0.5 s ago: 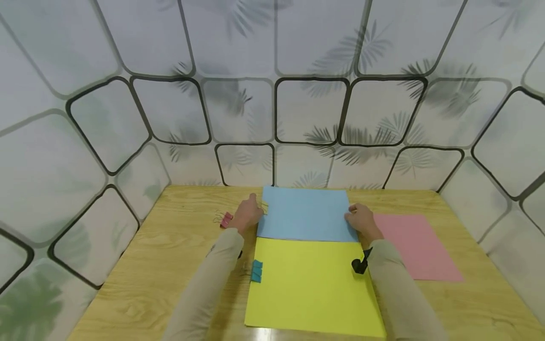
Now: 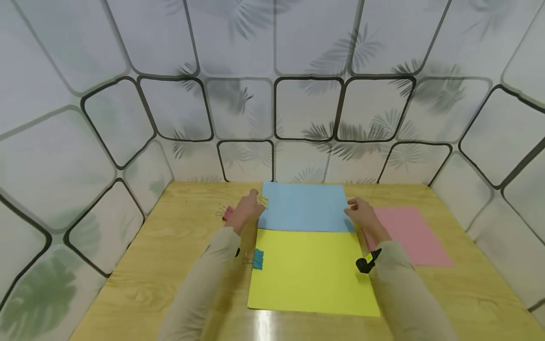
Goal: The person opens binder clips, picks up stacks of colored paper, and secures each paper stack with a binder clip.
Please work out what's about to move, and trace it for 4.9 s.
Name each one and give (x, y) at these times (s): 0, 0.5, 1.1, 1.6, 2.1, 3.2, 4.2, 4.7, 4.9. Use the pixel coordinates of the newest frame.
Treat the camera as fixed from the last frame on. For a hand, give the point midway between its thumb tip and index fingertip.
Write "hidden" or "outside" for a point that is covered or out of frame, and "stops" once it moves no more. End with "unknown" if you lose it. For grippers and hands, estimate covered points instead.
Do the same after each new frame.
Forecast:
left hand: (259, 198) (260, 208) (256, 212) (249, 208) (238, 205) (220, 199) (218, 208) (214, 207) (212, 207)
right hand: (345, 205) (349, 215) (354, 216) (380, 210) (389, 221) (387, 225) unknown

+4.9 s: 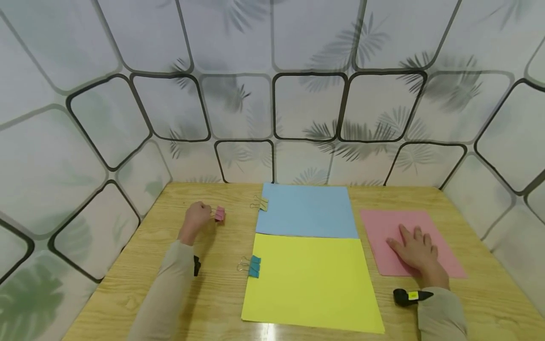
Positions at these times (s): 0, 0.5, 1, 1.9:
pink binder clip: (220, 214) (224, 204) stops
left hand: (209, 210) (212, 206) (219, 208) (220, 207)
right hand: (394, 231) (396, 231) (407, 231) (421, 235)

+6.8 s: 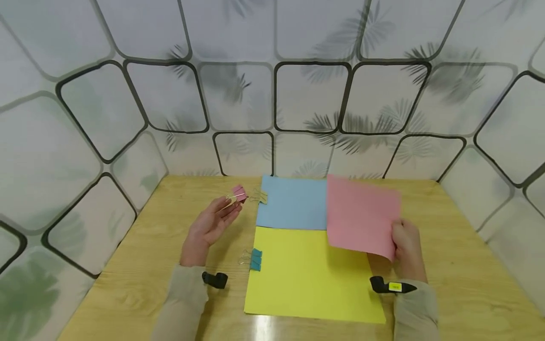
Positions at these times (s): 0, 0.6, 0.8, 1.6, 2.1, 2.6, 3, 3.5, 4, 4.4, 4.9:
pink binder clip: (239, 194) (252, 196) (258, 198) (264, 201) (266, 202) (268, 205) stops
pink paper stack: hidden (347, 205) (341, 202) (323, 203) (319, 207) stops
left hand: (229, 199) (242, 198) (247, 200) (249, 202) (250, 203) stops

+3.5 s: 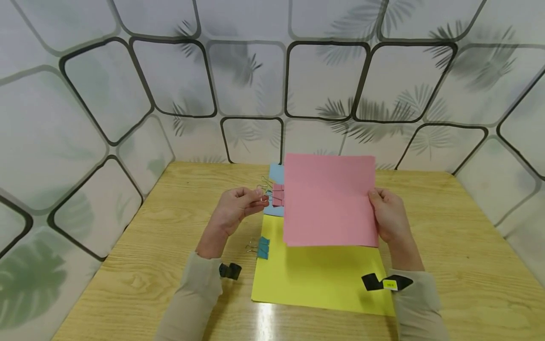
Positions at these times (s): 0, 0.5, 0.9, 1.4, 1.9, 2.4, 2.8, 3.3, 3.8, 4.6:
pink paper stack: (330, 200) (331, 200) (331, 201) (331, 201) (331, 202) (329, 202) (326, 203) (325, 203) (323, 204) (317, 203)
right hand: (366, 191) (368, 192) (368, 192) (368, 192) (367, 192) (366, 191) (364, 191) (362, 192) (361, 192) (355, 194)

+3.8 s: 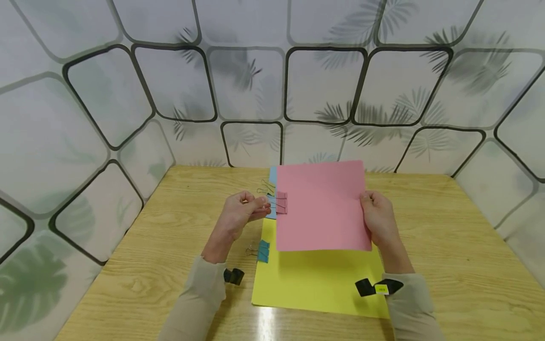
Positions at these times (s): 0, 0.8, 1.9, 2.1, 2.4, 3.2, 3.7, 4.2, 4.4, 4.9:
pink binder clip: (281, 203) (276, 200) (275, 201) (275, 201) (276, 201) (278, 203) (284, 203) (297, 204) (303, 205) (317, 206)
pink paper stack: (323, 207) (317, 206) (315, 208) (315, 208) (316, 208) (317, 211) (322, 209) (339, 209) (345, 210) (358, 212)
left hand: (259, 202) (259, 199) (259, 198) (259, 198) (260, 199) (262, 200) (268, 200) (282, 200) (288, 201) (301, 202)
right hand: (360, 195) (354, 196) (353, 198) (353, 198) (353, 198) (354, 201) (359, 200) (372, 201) (377, 203) (391, 206)

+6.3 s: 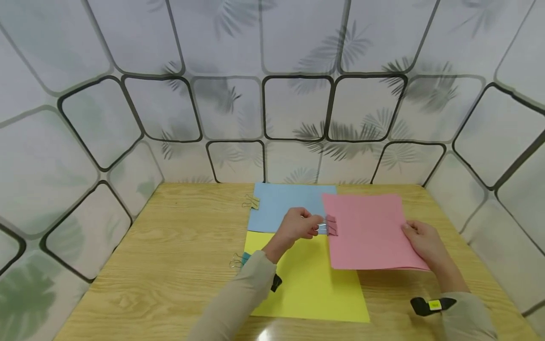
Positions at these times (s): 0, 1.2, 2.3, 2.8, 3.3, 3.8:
pink binder clip: (331, 225) (351, 228) (363, 229) (371, 231) stops
pink paper stack: (371, 232) (389, 236) (400, 233) (404, 237) (401, 237) (400, 238)
left hand: (319, 222) (338, 225) (354, 226) (361, 232) stops
right hand: (401, 224) (421, 226) unknown

